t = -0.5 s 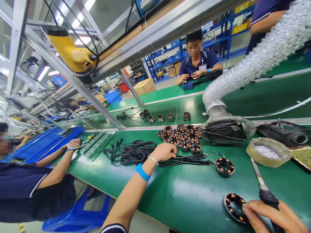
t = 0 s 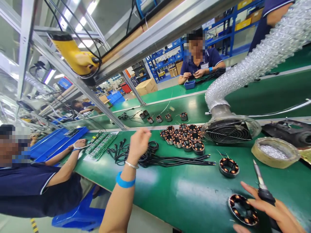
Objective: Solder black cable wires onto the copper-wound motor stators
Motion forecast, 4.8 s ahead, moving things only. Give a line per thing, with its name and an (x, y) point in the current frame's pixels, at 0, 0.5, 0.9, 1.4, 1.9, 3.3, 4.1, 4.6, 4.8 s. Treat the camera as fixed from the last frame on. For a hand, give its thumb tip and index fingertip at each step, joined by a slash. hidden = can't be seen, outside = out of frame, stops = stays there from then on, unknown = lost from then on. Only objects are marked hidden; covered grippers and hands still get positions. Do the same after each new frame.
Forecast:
soldering iron: hidden hidden (281, 227) (281, 221) (266, 218) (270, 213) outside outside outside
black power cable: hidden (140, 168) (159, 175) (159, 175) (154, 180) (160, 175) (162, 177) stops
thin solder wire: (164, 109) (174, 119) (173, 99) (180, 95) (177, 94) (181, 96) (183, 100) stops
left hand: (148, 134)/(149, 134) (169, 170)/(169, 174) (201, 192)/(204, 197) (237, 195)/(234, 211) (226, 191)/(223, 199) (236, 190)/(230, 190) (233, 183)/(227, 187) stops

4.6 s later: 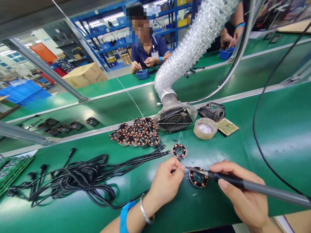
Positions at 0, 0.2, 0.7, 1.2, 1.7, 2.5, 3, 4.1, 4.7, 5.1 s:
soldering iron: (238, 183) (237, 192) (241, 202) (241, 201) (213, 184) (211, 182) (216, 185) (237, 207) (245, 210) (240, 197)
thin solder wire: (127, 92) (126, 92) (126, 92) (126, 92) (123, 92) (120, 94) stops
right hand: (219, 175)/(213, 173) (218, 182)/(211, 178) (225, 193)/(216, 186) (224, 191)/(214, 184) (197, 171)/(188, 165) (194, 177)/(188, 167) (200, 175)/(195, 168) (221, 197)/(210, 189) (227, 198)/(215, 189) (218, 185)/(214, 170)

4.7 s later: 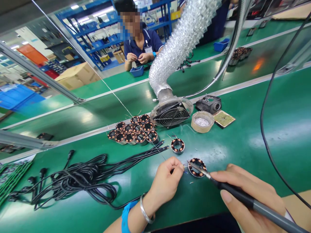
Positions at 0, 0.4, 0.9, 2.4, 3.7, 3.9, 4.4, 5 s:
soldering iron: (241, 197) (236, 184) (213, 185) (229, 194) (250, 210) (254, 207) (252, 202) (231, 169)
right hand: (223, 187)/(212, 179) (215, 175)/(210, 160) (195, 172)/(186, 171) (213, 182)/(203, 169) (230, 198)/(217, 188) (236, 197)/(223, 189) (233, 190)/(220, 180) (211, 156)/(206, 151)

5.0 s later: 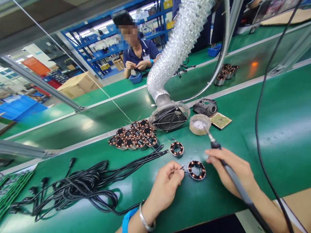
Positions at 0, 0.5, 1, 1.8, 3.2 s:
soldering iron: (228, 170) (207, 179) (209, 176) (198, 175) (201, 170)
copper-wound motor stator: (196, 170) (194, 170) (195, 170) (190, 173) (194, 200)
copper-wound motor stator: (177, 150) (177, 150) (177, 150) (177, 150) (189, 165)
black power cable: (113, 209) (107, 211) (106, 211) (110, 217) outside
thin solder wire: (111, 98) (108, 97) (107, 98) (118, 96) (107, 101)
left hand: (184, 170)/(180, 177) (188, 172)/(183, 176) (185, 170)/(180, 175) (183, 176)/(186, 179) (180, 167)/(172, 171)
right hand: (210, 158)/(204, 153) (194, 172)/(188, 170) (194, 172)/(188, 166) (190, 170)/(182, 169) (194, 171)/(185, 159)

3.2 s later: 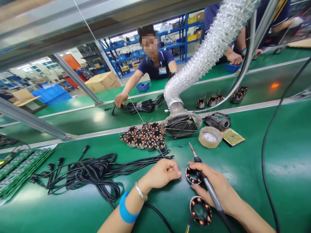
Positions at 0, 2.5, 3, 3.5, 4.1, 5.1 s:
soldering iron: (207, 183) hidden hidden hidden (222, 179) (205, 182)
black power cable: hidden hidden (90, 176) (82, 190) (100, 194) (95, 203)
thin solder wire: (130, 100) (144, 123) (138, 114) (152, 115) (148, 97) (137, 99)
left hand: (185, 174)/(176, 177) (128, 167)/(132, 166) (103, 145)/(102, 151) (133, 174)/(127, 178) (163, 187)/(161, 190) (184, 171)/(184, 180)

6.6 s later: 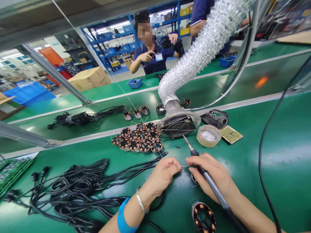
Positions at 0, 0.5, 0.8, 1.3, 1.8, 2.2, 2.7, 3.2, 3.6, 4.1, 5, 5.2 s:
soldering iron: (207, 177) (206, 178) (228, 187) (230, 186) (227, 189) (224, 201) (228, 199) (229, 201) (230, 200) (230, 200) (206, 189) (204, 190)
copper-wound motor stator: (197, 175) (194, 175) (194, 174) (194, 174) (194, 174) (194, 174) (194, 174) (194, 174) (194, 174) (194, 174) (193, 177) (191, 179)
black power cable: (87, 214) (89, 213) (92, 216) (93, 216) (95, 216) stops
thin solder wire: (129, 98) (123, 99) (124, 101) (125, 103) (126, 104) (127, 104) (126, 105) (126, 104) (126, 105) (126, 104) (129, 102) (124, 102)
left hand: (182, 167)/(179, 171) (179, 169)/(175, 173) (178, 171)/(177, 176) (178, 169)/(176, 176) (178, 170)/(176, 177) (178, 170)/(177, 177) (178, 170)/(177, 178) (179, 171)/(177, 178) (180, 171)/(177, 178) (179, 171)/(177, 178) (182, 174)/(180, 183) (184, 172)/(177, 183)
right hand: (194, 166)/(186, 162) (192, 168)/(184, 164) (211, 179)/(203, 169) (211, 179)/(206, 175) (210, 183)/(203, 179) (211, 194)/(200, 189) (214, 195)/(204, 186) (214, 196)/(203, 188) (215, 195)/(204, 187) (215, 196)/(204, 187) (193, 177)/(183, 174) (189, 178)/(180, 175)

